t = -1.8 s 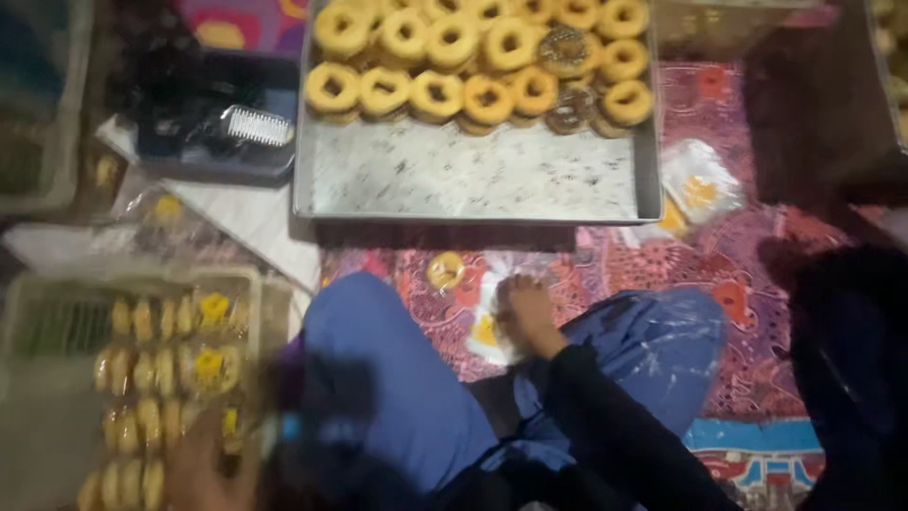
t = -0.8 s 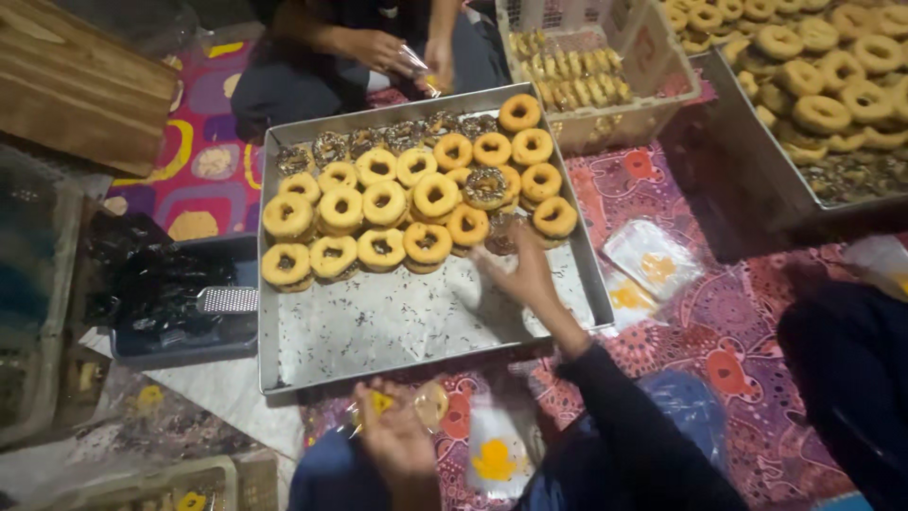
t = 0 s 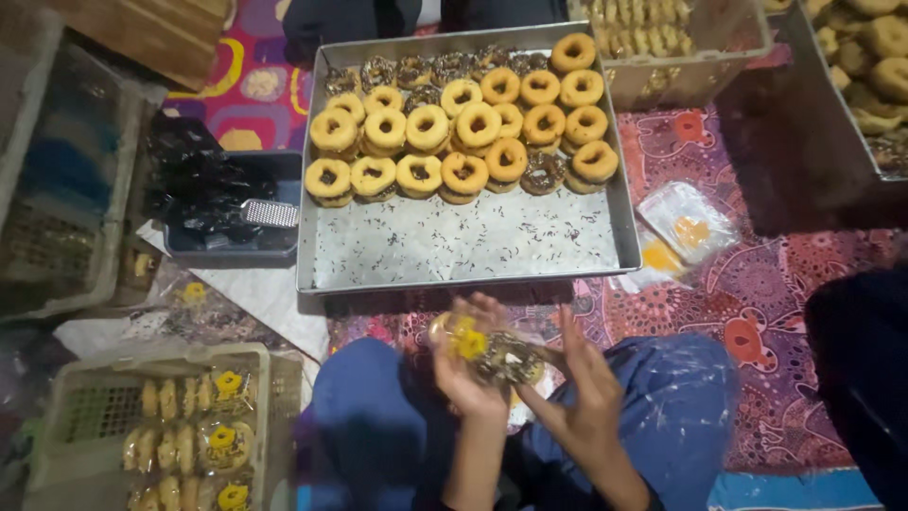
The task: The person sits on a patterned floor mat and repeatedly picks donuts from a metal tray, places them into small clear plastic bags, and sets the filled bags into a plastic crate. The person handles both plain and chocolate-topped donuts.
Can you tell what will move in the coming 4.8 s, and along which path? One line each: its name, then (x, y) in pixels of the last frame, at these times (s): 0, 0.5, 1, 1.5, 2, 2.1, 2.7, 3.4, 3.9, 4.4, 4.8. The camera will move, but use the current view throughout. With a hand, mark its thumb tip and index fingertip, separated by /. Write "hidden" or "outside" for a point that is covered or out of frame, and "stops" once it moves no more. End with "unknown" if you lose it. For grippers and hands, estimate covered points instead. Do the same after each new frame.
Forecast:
chocolate sprinkle donut: (506, 361) (519, 380) (536, 405) (458, 425) (430, 409) (437, 382) (439, 368) (180, 395) (189, 394) stops
clear bag with yellow logo: (470, 345) (493, 410) (534, 412) (456, 422) (431, 409) (437, 382) (438, 368) (176, 387) stops
clear bag with yellow logo: (528, 397) (528, 397) (528, 397) (528, 397) (528, 397) (528, 397) (528, 397) (528, 397) (504, 392) (493, 301) (410, 325)
left hand: (441, 330)/(452, 295) (480, 378)/(495, 355) (529, 450)/(524, 443) (432, 363)/(430, 364) (412, 413)/(408, 414) (412, 387)/(403, 378) (430, 410)/(370, 361) (215, 398)/(164, 375) (444, 378)/(419, 347) (462, 312)/(452, 292) (404, 334)/(394, 315)
right hand: (522, 380)/(569, 309) (525, 427)/(505, 382) (551, 452)/(547, 435) (518, 391)/(515, 352) (439, 443)/(445, 389) (431, 401)/(434, 354) (443, 357)/(449, 328) (532, 351)/(530, 341) (520, 377)/(514, 376) (512, 359)/(510, 310) (576, 162)/(605, 151)

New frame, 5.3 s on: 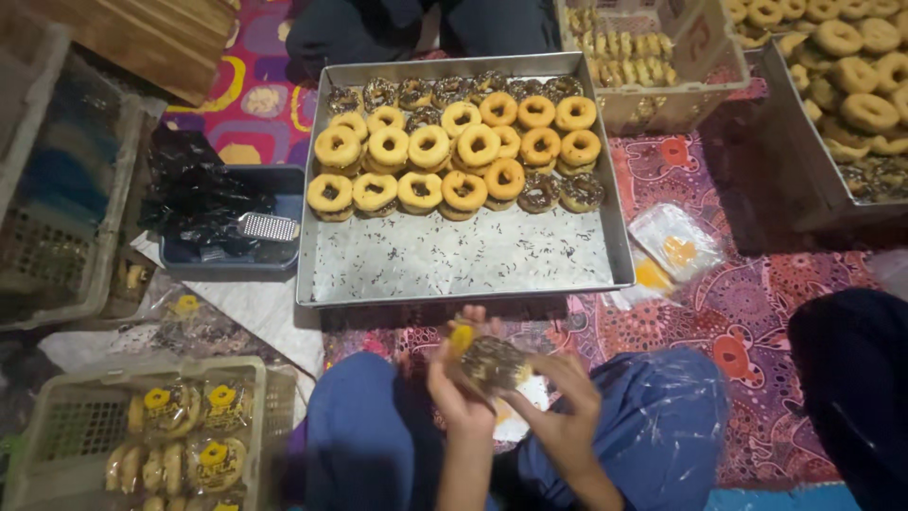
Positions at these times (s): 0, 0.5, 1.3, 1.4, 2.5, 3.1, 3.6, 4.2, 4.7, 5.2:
golden donut with chocolate side: (491, 365) (501, 424) (467, 458) (461, 432) hidden hidden hidden hidden hidden hidden
clear bag with yellow logo: (467, 348) (506, 439) (471, 461) (464, 429) hidden hidden hidden hidden hidden hidden
pale donut with chocolate side: (477, 145) (477, 145) (477, 145) (477, 145) (477, 145) (476, 148) (474, 374) (450, 392) (521, 443) (505, 482)
clear bag with yellow logo: (522, 405) (522, 405) (522, 405) (522, 405) (509, 372) (392, 351) (439, 356) (447, 388) (517, 434) (500, 473)
left hand: (439, 338)/(456, 317) (478, 391)/(483, 372) (436, 396)/(438, 393) (443, 365)/(441, 367) (539, 389)/(543, 373) (397, 341)/(382, 325) (409, 349)/(423, 334) (449, 392)/(438, 353) (524, 465)/(512, 465) (479, 489)/(481, 480)
right hand: (510, 385)/(528, 351) (516, 440)/(512, 423) (590, 385)/(585, 350) (502, 402)/(490, 358) (526, 399)/(523, 371) (472, 161)/(470, 134) (478, 398)/(516, 326) (500, 428)/(524, 385) (558, 470)/(544, 436) (603, 437)/(594, 418)

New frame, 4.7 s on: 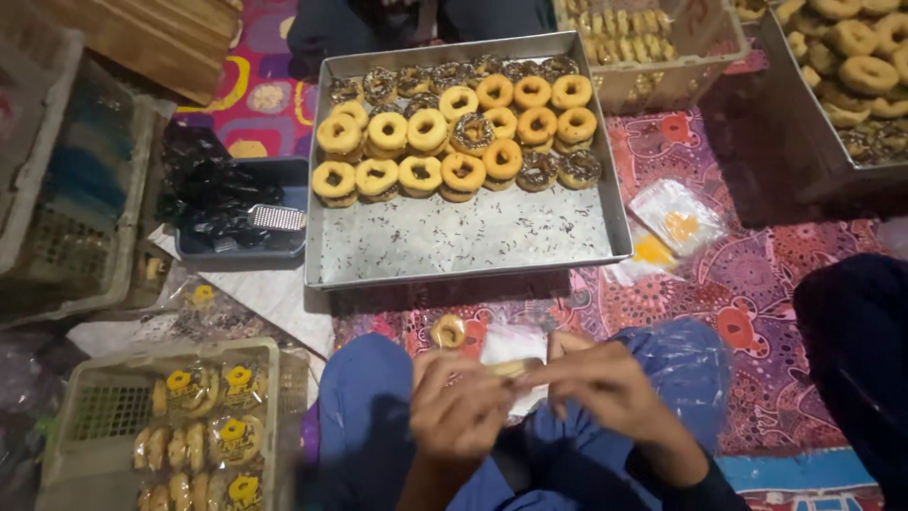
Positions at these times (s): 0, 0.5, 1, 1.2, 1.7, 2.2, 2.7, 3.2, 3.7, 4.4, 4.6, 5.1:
pale donut with chocolate side: (508, 370) (490, 399) (423, 347) (425, 401) hidden hidden hidden hidden hidden hidden hidden hidden
clear bag with yellow logo: (508, 370) (490, 399) (423, 346) (425, 401) hidden hidden hidden hidden hidden hidden hidden hidden
chocolate sprinkle donut: (472, 132) (472, 132) (472, 132) (472, 132) (472, 132) (472, 132) (475, 121) (499, 337) (520, 343) (558, 388) (532, 404) (451, 352)
clear bag with yellow logo: (514, 349) (514, 349) (514, 349) (514, 349) (499, 338) (465, 261) (388, 298) (450, 313) (547, 348) (656, 401) (635, 417) (463, 344)
left hand: (512, 394)/(500, 392) (467, 409)/(467, 398) (400, 366)/(397, 368) (399, 405)/(395, 408) (458, 304)/(449, 283) (460, 306)/(467, 285) (369, 324)/(387, 316) (435, 324)/(451, 304) (487, 346)/(477, 318) (542, 416)/(535, 416) (523, 418)/(517, 417) (433, 368)/(428, 369)
right hand: (542, 394)/(529, 363) (594, 380)/(584, 361) (450, 363)/(446, 369) (466, 392)/(462, 407) (508, 355)/(505, 350) (482, 357)/(475, 306) (476, 146)/(489, 85) (512, 361)/(573, 288) (527, 380)/(537, 345) (554, 440)/(556, 423) (644, 363)/(649, 338) (484, 368)/(479, 379)

